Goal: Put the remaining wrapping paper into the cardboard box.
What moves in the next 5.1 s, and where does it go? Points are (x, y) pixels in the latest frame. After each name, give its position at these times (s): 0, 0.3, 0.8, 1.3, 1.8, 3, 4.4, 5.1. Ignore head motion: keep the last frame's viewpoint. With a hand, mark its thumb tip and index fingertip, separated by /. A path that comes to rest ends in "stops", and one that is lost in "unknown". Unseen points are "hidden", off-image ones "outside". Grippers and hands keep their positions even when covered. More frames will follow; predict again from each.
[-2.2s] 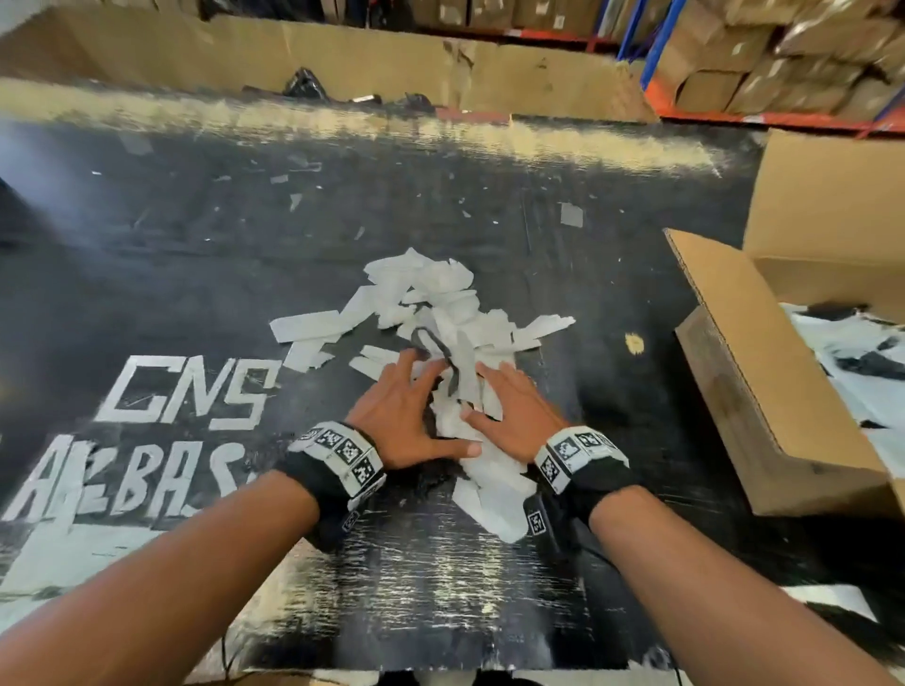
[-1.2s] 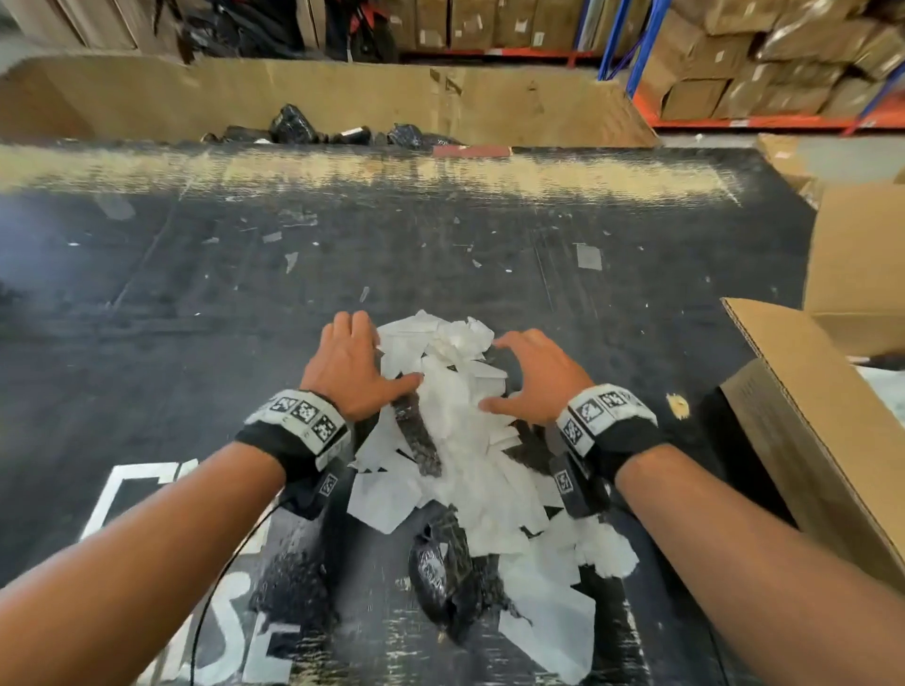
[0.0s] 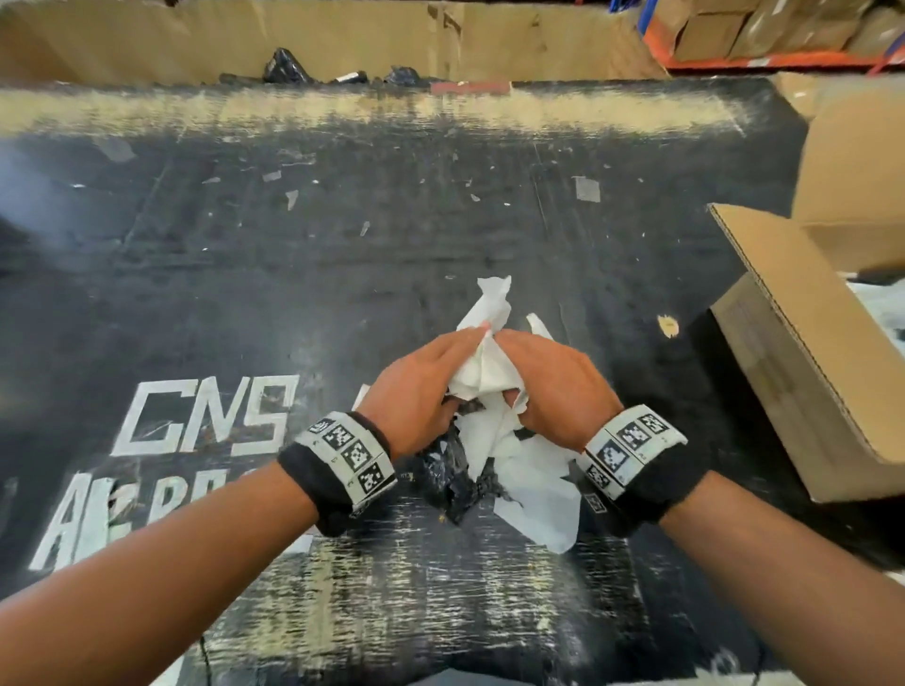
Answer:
large bundle of white wrapping paper: (485, 385) (479, 418) (501, 425) (493, 428) (483, 410) (495, 308) outside outside
left hand: (460, 392)/(483, 328) (482, 541)/(479, 390) (476, 554)/(477, 402) (478, 510)/(482, 364) (490, 442)/(476, 387) (476, 336)/(501, 275) outside outside
right hand: (507, 393)/(484, 345) (509, 521)/(507, 395) (556, 403)/(579, 346) (566, 556)/(518, 401) (501, 444)/(488, 367) (519, 333)/(504, 272) outside outside

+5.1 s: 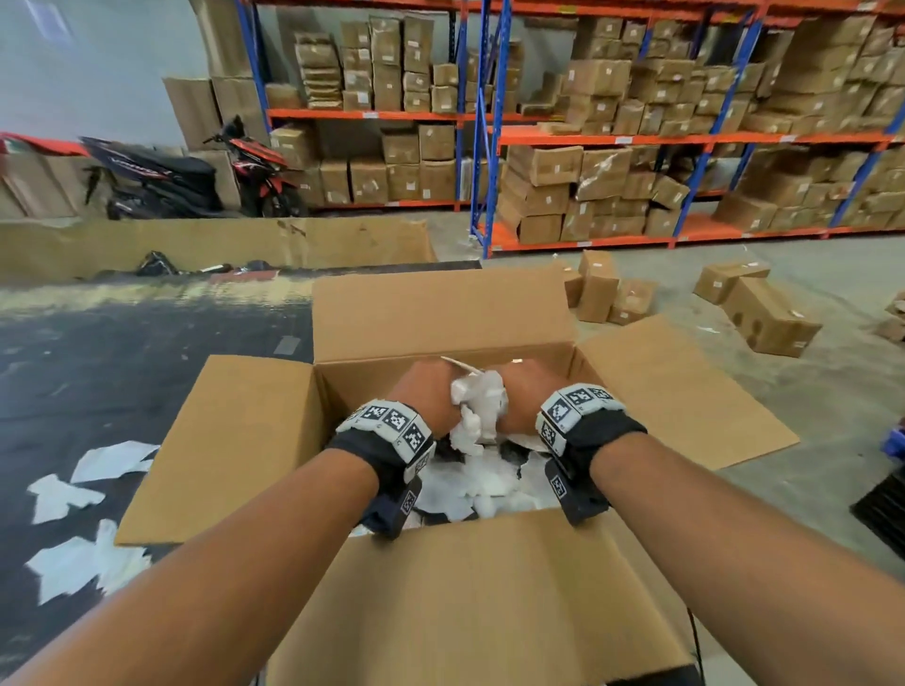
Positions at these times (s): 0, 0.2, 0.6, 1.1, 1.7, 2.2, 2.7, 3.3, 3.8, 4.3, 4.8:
large bundle of white wrapping paper: (478, 403) (469, 430) (473, 444) (464, 457) (454, 443) (454, 443) (454, 443) (454, 443) hidden hidden hidden
flat white wrapping paper scraps: (113, 461) (113, 461) (113, 461) (113, 461) (113, 461) (113, 461) (113, 461) (113, 461) (113, 461) (113, 461) (86, 485)
small crumpled white wrapping paper: outside outside outside outside outside outside outside outside (33, 605) (72, 549) (84, 536)
left hand: (452, 402)/(458, 402) (449, 436)/(434, 345) (476, 496)/(477, 387) (430, 477)/(434, 392) (428, 472)/(422, 380) (473, 471)/(448, 374) outside/(60, 560) outside outside outside outside/(50, 458)
right hand: (492, 429)/(493, 406) (513, 465)/(494, 371) (509, 476)/(467, 396) (514, 474)/(484, 407) (513, 431)/(500, 366) (518, 445)/(506, 360) outside/(49, 584) outside (9, 619)/(42, 543) (47, 583)/(99, 482) (56, 558)/(120, 450)

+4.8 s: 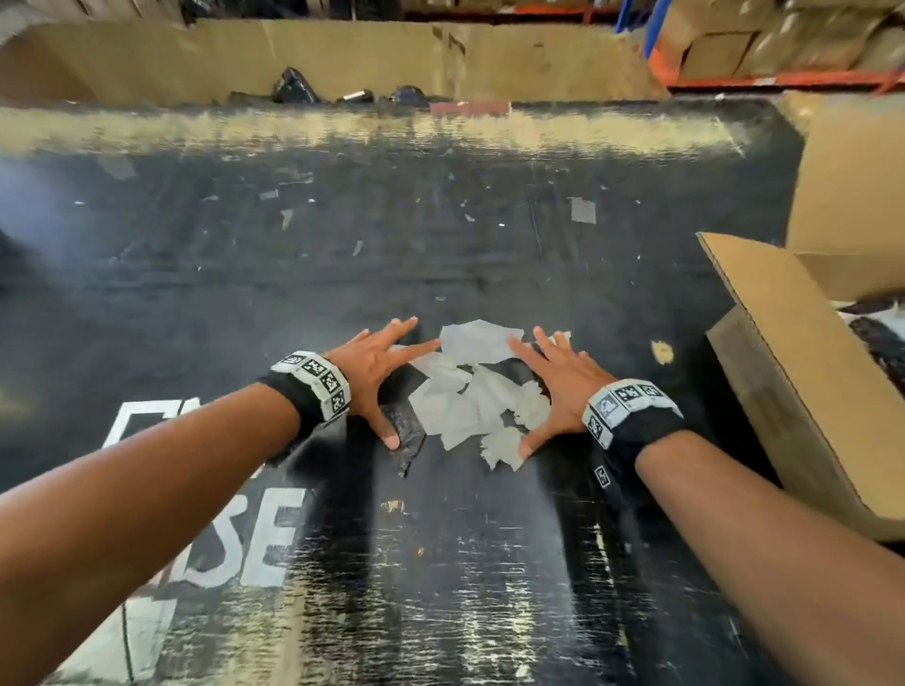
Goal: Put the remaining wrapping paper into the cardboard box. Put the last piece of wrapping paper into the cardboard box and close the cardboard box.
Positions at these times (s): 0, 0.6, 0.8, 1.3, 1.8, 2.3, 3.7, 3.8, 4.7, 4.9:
flat white wrapping paper scraps: (467, 368) (471, 364) (477, 361) (484, 349) (479, 398) (477, 406) (449, 431) (446, 430) (440, 341) (462, 347)
small crumpled white wrapping paper: (512, 429) (481, 411) (476, 393) (505, 396) (510, 447) (512, 444) (499, 444) (499, 446) (497, 427) (545, 443)
left hand: (399, 447)/(437, 337) (438, 440)/(477, 351) (447, 405)/(478, 371) (458, 385)/(478, 370) (445, 443)/(471, 417) (444, 456)/(465, 437) (414, 475)/(440, 441) (405, 467)/(433, 437) (408, 410)/(418, 372) (437, 428)/(444, 389)
right hand: (518, 454)/(513, 336) (480, 439)/(482, 350) (483, 413)/(475, 377) (511, 387)/(496, 383) (530, 450)/(509, 435) (531, 442)/(514, 442) (520, 439)/(500, 419) (520, 441)/(500, 420) (518, 430)/(497, 399) (558, 451)/(538, 413)

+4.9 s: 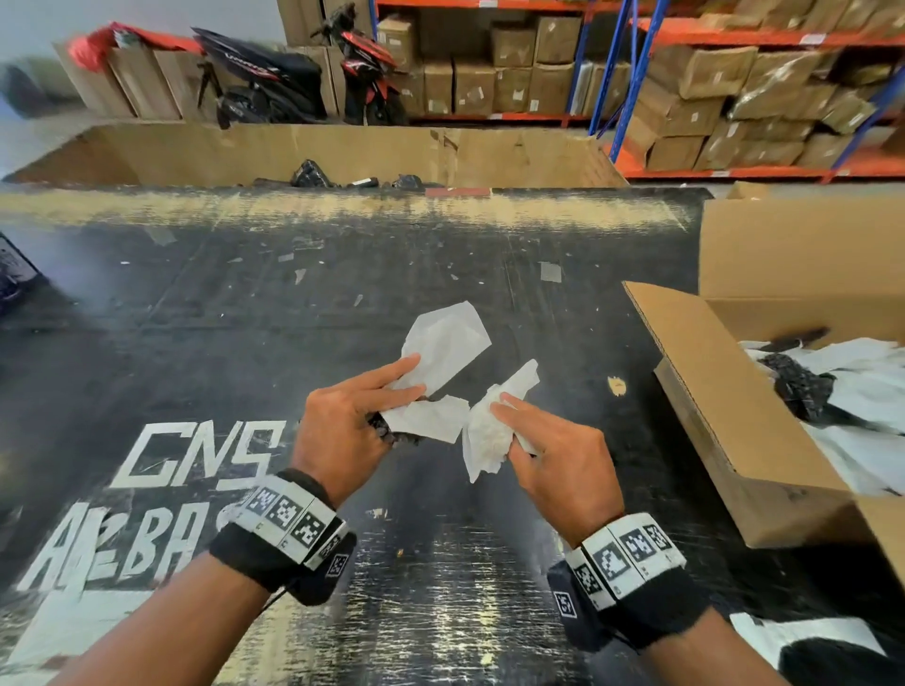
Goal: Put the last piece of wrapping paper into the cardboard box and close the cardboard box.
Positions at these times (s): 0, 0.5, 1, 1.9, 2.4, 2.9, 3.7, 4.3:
flat white wrapping paper scraps: (438, 368) (702, 413) outside outside (857, 392) stops
small crumpled white wrapping paper: (493, 424) (878, 543) outside outside outside outside outside hidden
left hand: (414, 422)/(419, 387) (720, 526)/(732, 486) outside outside outside/(857, 342) outside/(845, 338) (885, 370)/(833, 322) (801, 450)/(716, 391)
right hand: (512, 444)/(494, 410) (844, 544)/(852, 491) outside outside outside/(876, 338) outside/(871, 342) outside outside

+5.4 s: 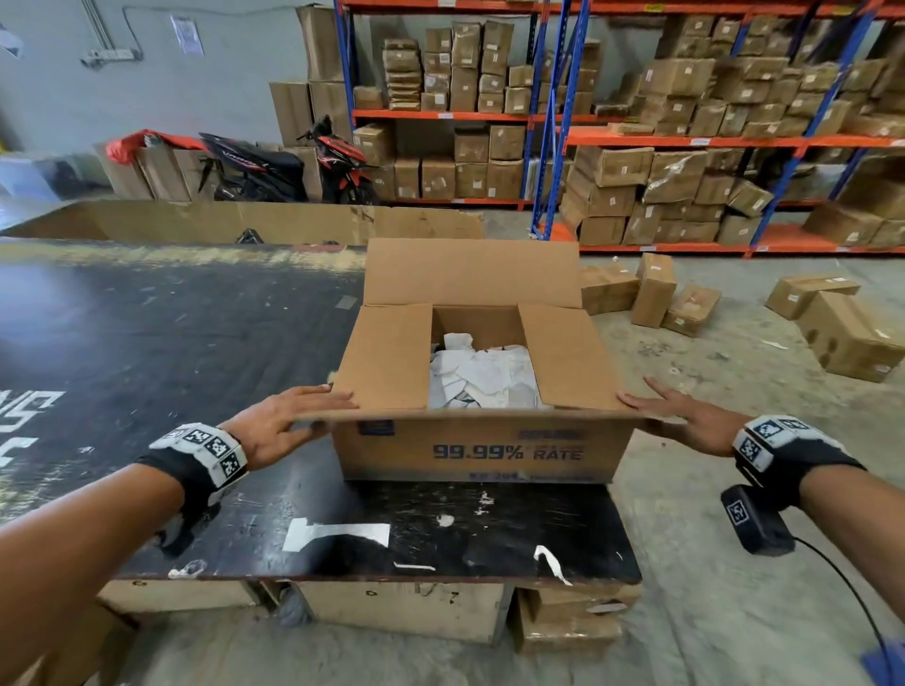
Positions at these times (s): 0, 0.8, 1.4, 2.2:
left hand: (333, 425)/(354, 408) (439, 390)/(439, 356) (443, 387)/(441, 348) (401, 360)/(375, 324)
right hand: (633, 426)/(619, 401) (588, 383)/(596, 348) (488, 259)/(500, 228) (569, 360)/(579, 331)

